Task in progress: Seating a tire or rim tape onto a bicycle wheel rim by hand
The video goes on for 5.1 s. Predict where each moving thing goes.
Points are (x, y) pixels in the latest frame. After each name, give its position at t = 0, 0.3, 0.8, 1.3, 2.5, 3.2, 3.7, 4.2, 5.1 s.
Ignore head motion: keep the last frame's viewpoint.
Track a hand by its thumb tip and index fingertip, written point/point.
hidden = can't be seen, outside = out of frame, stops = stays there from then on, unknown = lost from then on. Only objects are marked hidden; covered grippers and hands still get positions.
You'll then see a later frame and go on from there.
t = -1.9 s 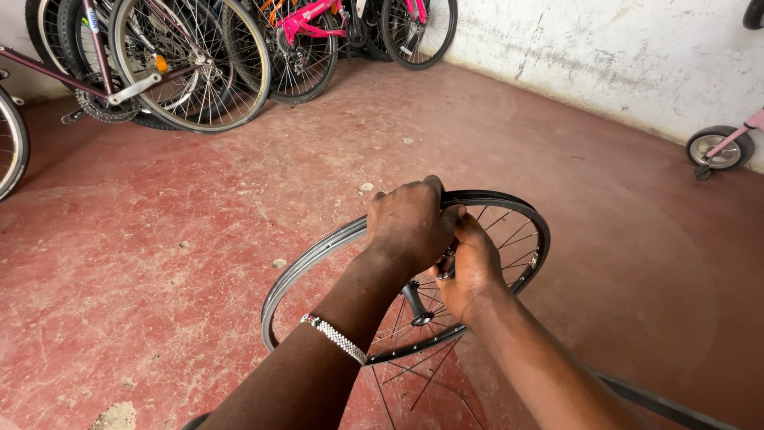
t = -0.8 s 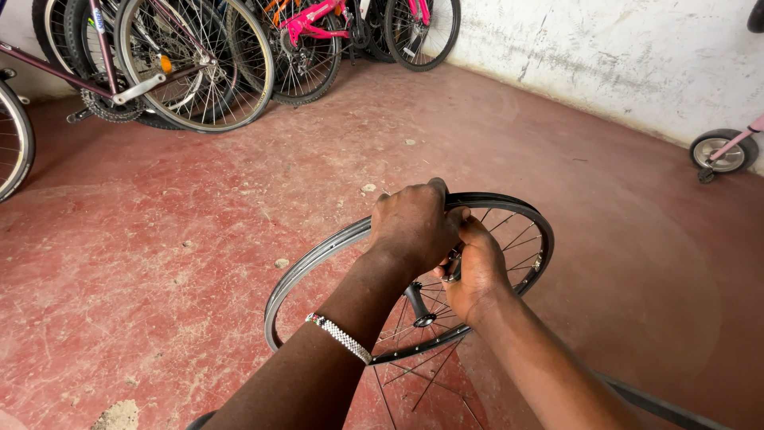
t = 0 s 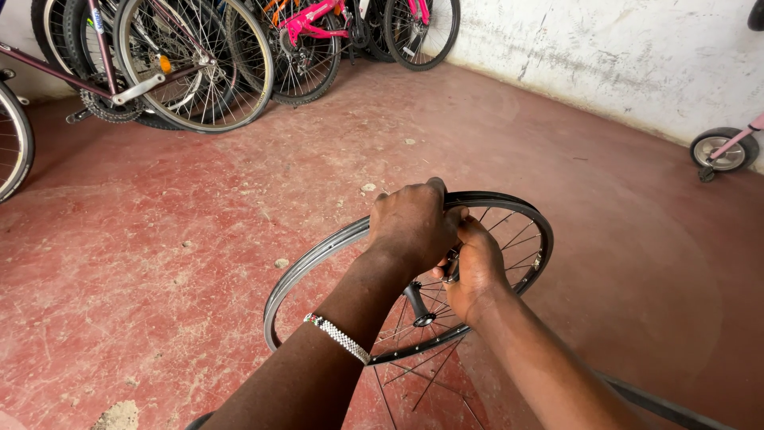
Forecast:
left hand: (455, 220)/(438, 213) (454, 221)/(438, 213) (455, 218)/(440, 208) (455, 215)/(443, 205) (453, 213)/(439, 197) (451, 212)/(440, 194) (453, 214)/(442, 205) stops
right hand: (456, 212)/(455, 223) (455, 212)/(455, 225) (455, 214)/(464, 212) (452, 210)/(455, 213) (444, 217)/(447, 208) (450, 217)/(455, 211) stops

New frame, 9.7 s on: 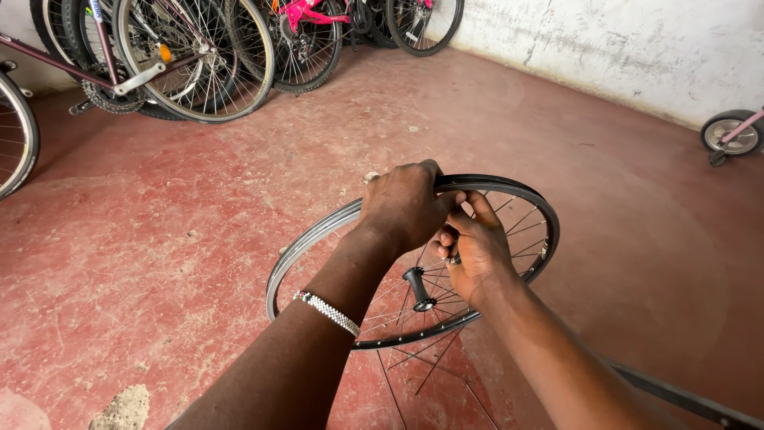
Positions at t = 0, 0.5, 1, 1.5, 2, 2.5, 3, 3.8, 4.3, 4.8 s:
black spoked bicycle wheel without tire: (414, 264) (415, 263) (415, 263) (414, 264) (416, 262) (414, 263) (415, 270) (431, 288) (427, 287) (417, 289)
left hand: (452, 205)/(438, 197) (452, 202)/(439, 196) (453, 203)/(440, 195) (450, 204)/(440, 194) (453, 203)/(439, 195) (454, 203)/(442, 194) (438, 182)/(426, 189) (426, 196)/(439, 185) (431, 197)/(439, 192) (435, 196)/(439, 186)
right hand: (450, 203)/(454, 195) (452, 200)/(457, 192) (449, 200)/(456, 193) (449, 200)/(452, 194) (447, 199)/(453, 197) (446, 198)/(444, 197) (449, 183)/(434, 198) (449, 177)/(449, 201) (443, 178)/(450, 213) (438, 181)/(447, 215)

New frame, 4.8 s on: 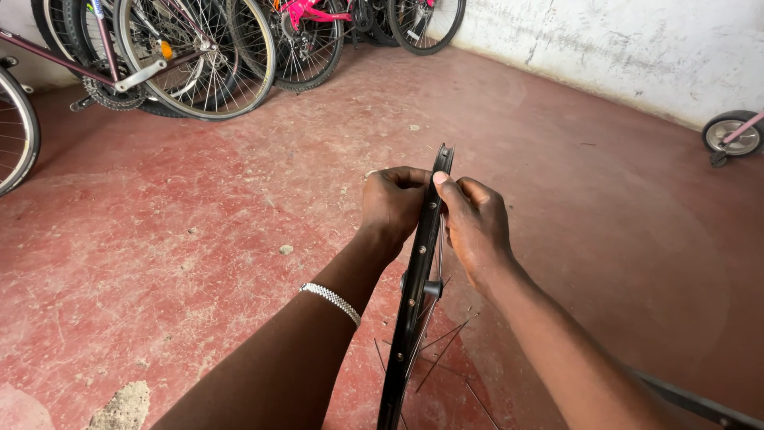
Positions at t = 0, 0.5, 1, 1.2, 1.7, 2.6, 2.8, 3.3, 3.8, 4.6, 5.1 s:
black spoked bicycle wheel without tire: (418, 287) (418, 286) (425, 286) (421, 284) (421, 284) (424, 284) (423, 284) (429, 287) stops
left hand: (435, 193)/(440, 184) (439, 183)/(432, 188) (425, 196)/(440, 189) (435, 188)/(443, 186) (425, 193)/(440, 190) (425, 150)/(430, 179) (429, 155)/(437, 182) (421, 161)/(420, 195) (412, 158)/(416, 183) (434, 195)/(447, 185) (429, 183)/(428, 168)
right hand: (439, 178)/(447, 212) (435, 180)/(443, 216) (438, 173)/(444, 213) (432, 175)/(438, 213) (433, 178)/(433, 217) (438, 175)/(428, 213) (438, 173)/(430, 216) (438, 186)/(438, 225) (429, 183)/(436, 219) (448, 177)/(464, 215) (440, 170)/(450, 208)

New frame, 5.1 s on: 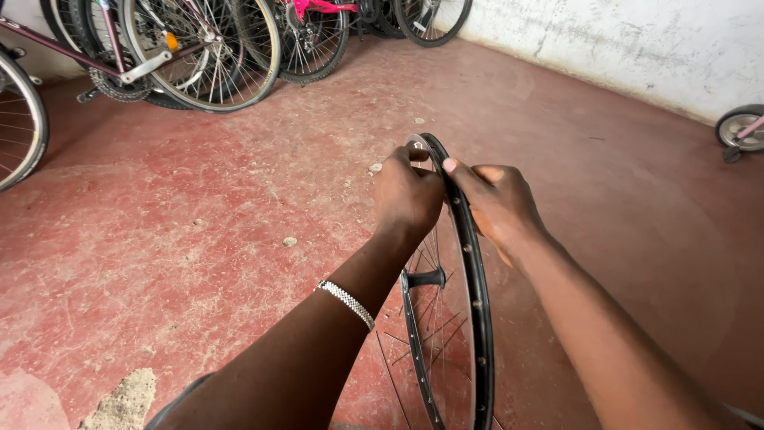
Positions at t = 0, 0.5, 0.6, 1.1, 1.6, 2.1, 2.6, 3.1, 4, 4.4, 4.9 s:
black spoked bicycle wheel without tire: (439, 279) (409, 278) (400, 278) (410, 274) (411, 271) (414, 271) (419, 273) stops
small round metal spoke wrench: hidden (488, 250) (481, 249) (458, 251) (441, 247) (439, 250) (447, 223) (447, 216) (449, 216) (448, 219) (444, 228)
left hand: (436, 178)/(435, 163) (431, 180)/(417, 161) (430, 180)/(419, 163) (445, 179)/(445, 167) (447, 180)/(443, 163) (453, 179)/(447, 161) (460, 186)/(452, 184) (461, 189)/(453, 189) (459, 190)/(454, 189) (459, 193)/(454, 192) (464, 194)/(457, 195)
right hand: (448, 165)/(458, 204) (474, 218)/(468, 228) (467, 223)/(466, 228) (448, 241)/(445, 246) (440, 253)/(431, 244) (437, 240)/(434, 245) (445, 221)/(452, 214) (448, 216)/(447, 203) (448, 211)/(447, 201) (450, 212)/(446, 207) (447, 230)/(449, 218)

